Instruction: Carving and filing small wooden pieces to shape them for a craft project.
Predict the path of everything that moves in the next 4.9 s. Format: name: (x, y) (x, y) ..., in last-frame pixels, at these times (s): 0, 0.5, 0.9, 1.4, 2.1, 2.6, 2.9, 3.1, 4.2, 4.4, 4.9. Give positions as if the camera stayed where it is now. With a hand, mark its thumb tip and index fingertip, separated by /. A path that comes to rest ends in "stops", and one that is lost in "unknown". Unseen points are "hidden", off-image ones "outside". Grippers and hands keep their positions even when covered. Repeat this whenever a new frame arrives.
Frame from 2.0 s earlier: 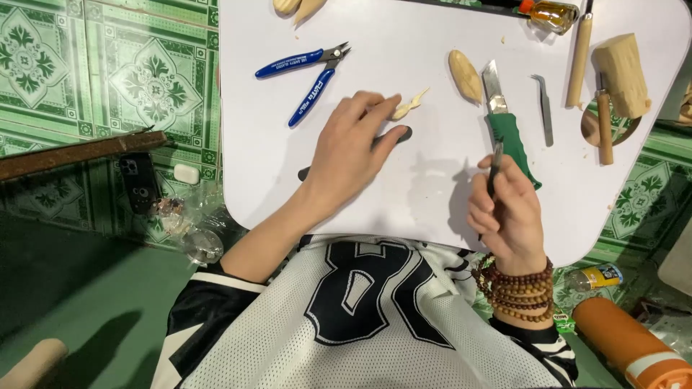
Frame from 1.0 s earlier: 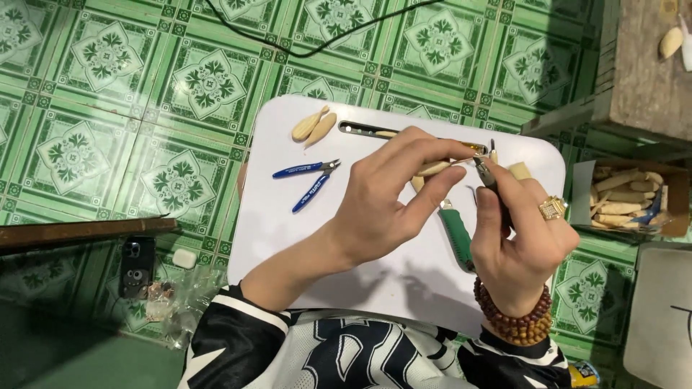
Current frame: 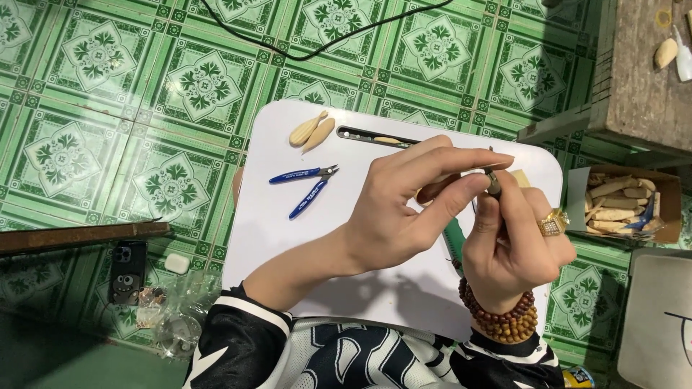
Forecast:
small carved wooden piece with thin pointed tip: hidden hidden hidden hidden hidden hidden (476, 153) (480, 157) (473, 186) (473, 185) (470, 161)
dark-handled precision craft knife: (493, 186) (495, 190) (498, 194) (499, 192) (496, 187) (505, 185) (522, 189) (505, 189) (502, 197) (501, 196) (539, 188)
left hand: (478, 191)/(502, 162) (481, 195)/(506, 164) (484, 195)/(505, 168) (489, 196)/(501, 168) (486, 198)/(500, 170) (489, 202)/(499, 175) (466, 168)/(493, 139) (469, 175)/(497, 140) (482, 207)/(492, 178) (480, 206)/(490, 178) (446, 181)/(484, 121)
right hand: (487, 185)/(496, 167) (488, 188)/(496, 171) (489, 194)/(497, 175) (487, 194)/(496, 174) (483, 198)/(484, 182) (492, 193)/(494, 176) (514, 193)/(514, 168) (498, 189)/(499, 167) (495, 192)/(510, 172) (496, 196)/(508, 178) (532, 190)/(528, 166)

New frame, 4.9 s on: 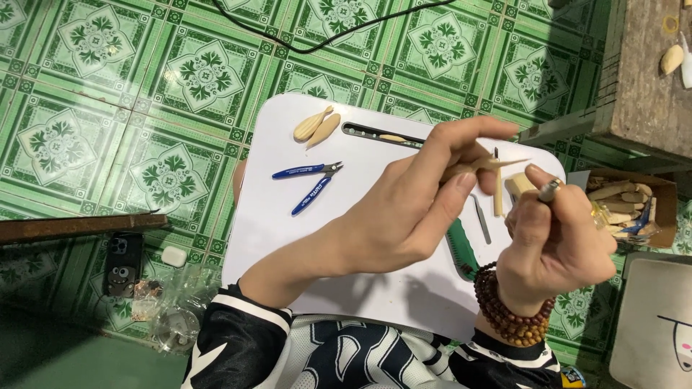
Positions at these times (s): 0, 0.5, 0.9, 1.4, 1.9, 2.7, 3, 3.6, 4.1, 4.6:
small carved wooden piece with thin pointed tip: (484, 164) (492, 175) (497, 174) (482, 172) (483, 179) (480, 177) (479, 176) (390, 219) (373, 199) (373, 199)
dark-handled precision craft knife: (548, 192) (513, 199) (507, 193) (507, 190) (509, 192) (504, 190) (503, 188) (429, 247) (391, 228) (393, 233)
dark grey nail file: hidden hidden hidden hidden hidden hidden hidden (372, 245) (359, 226) (359, 226)
left hand: (457, 184)/(500, 124) (485, 209)/(509, 148) (488, 196)/(505, 165) (489, 191)/(501, 154) (495, 190)/(503, 164) (494, 189)/(504, 157) (491, 189)/(500, 153) (387, 216)/(383, 212) (361, 223)/(374, 212) (355, 223)/(371, 215)
right hand: (541, 195)/(537, 170) (506, 196)/(509, 184) (502, 186)/(507, 177) (506, 188)/(511, 171) (506, 186)/(513, 172) (500, 185)/(505, 173) (500, 184)/(504, 171) (423, 245)/(419, 224) (403, 239)/(387, 221) (400, 238)/(385, 217)

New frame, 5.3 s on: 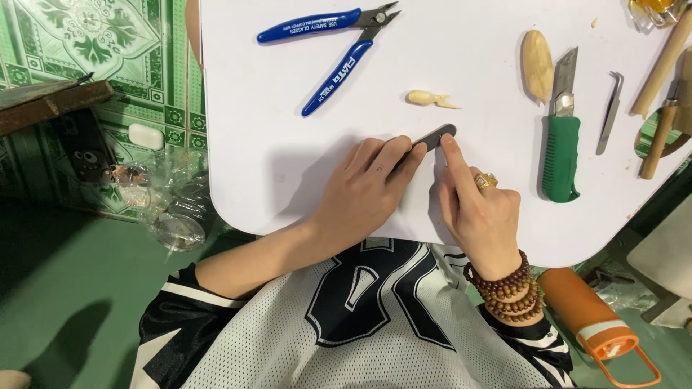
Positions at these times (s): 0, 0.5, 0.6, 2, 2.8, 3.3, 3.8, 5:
dark grey nail file: (409, 153) (409, 155) (410, 154) (417, 149) (418, 146) (418, 146) (424, 147) (425, 149)
left hand: (403, 156)/(421, 145) (403, 158)/(421, 148) (405, 159)/(420, 148) (408, 150)/(412, 153) (407, 147)/(416, 151) (404, 150)/(424, 146) (406, 150)/(425, 149) (422, 158)/(429, 143)
right hand: (454, 170)/(440, 133) (453, 170)/(438, 138) (447, 174)/(433, 140) (444, 180)/(424, 144) (457, 170)/(439, 130) (453, 168)/(435, 130) (444, 178)/(424, 146) (499, 206)/(487, 171)

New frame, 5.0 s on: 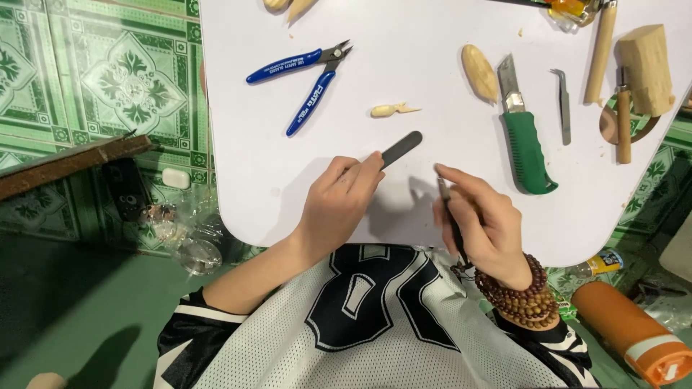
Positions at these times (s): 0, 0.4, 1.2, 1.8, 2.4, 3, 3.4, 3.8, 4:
dark-handled precision craft knife: (449, 211) (426, 175) (434, 171) hidden hidden hidden hidden hidden hidden
dark grey nail file: (385, 158) (377, 153) (373, 154) (372, 155) (371, 153) (372, 152) (377, 152) stops
left hand: (383, 166)/(383, 151) (375, 163)/(375, 149) (364, 164)/(376, 155) (360, 165)/(373, 156) (353, 162)/(370, 149) (353, 159)/(371, 153) (371, 160)/(373, 154) (377, 160)/(375, 153) (376, 161)/(375, 150)
right hand: (458, 199)/(438, 168) (430, 163)/(413, 140) (431, 161)/(407, 141) (424, 163)/(403, 142) (430, 162)/(410, 138) (422, 165)/(403, 139) (424, 165)/(402, 142) (426, 160)/(401, 140) (428, 161)/(404, 140)

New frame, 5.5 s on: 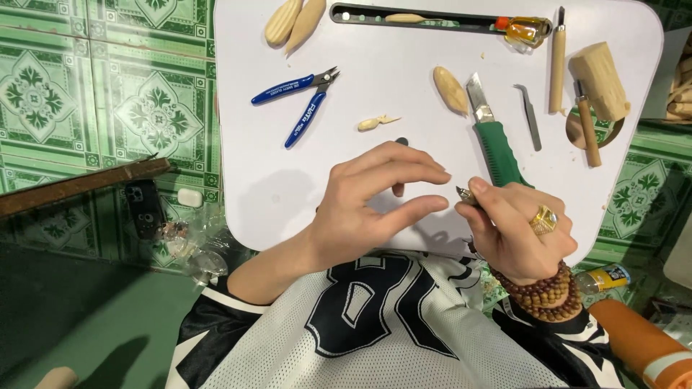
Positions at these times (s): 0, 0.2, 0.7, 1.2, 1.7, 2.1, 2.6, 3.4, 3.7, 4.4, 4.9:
dark-handled precision craft knife: (468, 197) (474, 207) (469, 205) (463, 209) (460, 211) (479, 227) (514, 247) (513, 251) (511, 247) (509, 242) (515, 203)
left hand: (440, 210)/(442, 182) (453, 215)/(462, 193) (451, 213)/(458, 200) (448, 216)/(453, 206) (441, 218)/(445, 208) (455, 233)/(464, 221) (494, 264)/(506, 246) (497, 274)/(511, 259) (494, 264)/(512, 255) (493, 258)/(510, 247) (462, 193)/(475, 162)
right hand: (460, 193)/(477, 185) (465, 210)/(477, 190) (462, 206)/(473, 191) (458, 205)/(466, 195) (451, 210)/(458, 196) (465, 224)/(478, 211) (496, 243)/(507, 223) (493, 249)/(508, 233) (491, 248)/(511, 228) (487, 241)/(512, 226) (498, 208)/(526, 193)

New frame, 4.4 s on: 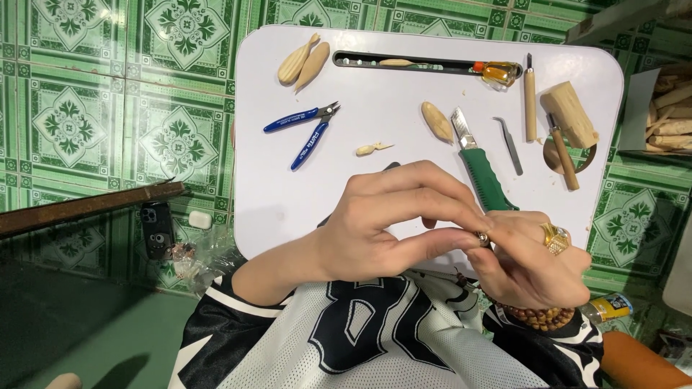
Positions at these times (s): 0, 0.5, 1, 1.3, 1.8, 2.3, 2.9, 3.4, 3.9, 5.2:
small carved wooden piece with thin pointed tip: (373, 148) (378, 147) (381, 146) (409, 121) (505, 138) (483, 145) (477, 143) (474, 138) (478, 145) (475, 138)
dark-handled precision craft knife: (486, 240) (491, 208) (447, 169) (467, 161) (523, 144) (521, 146) (519, 143) (538, 142) (530, 147) (532, 143)
left hand: (466, 246)/(476, 231) (439, 193)/(446, 165) (373, 145)/(372, 138) (404, 123)/(419, 112) (485, 163)/(522, 111) (489, 159)/(513, 120) (492, 153)/(503, 109) (491, 162)/(514, 103) (493, 162)/(517, 115) (508, 161)/(521, 102)
right hand: (468, 242)/(487, 225) (478, 215)/(498, 197) (443, 168)/(436, 160) (462, 158)/(455, 145) (518, 145)/(537, 128) (517, 141)/(535, 121) (521, 139)/(541, 116) (532, 143)/(553, 113) (524, 144)/(539, 119) (527, 142)/(544, 118)

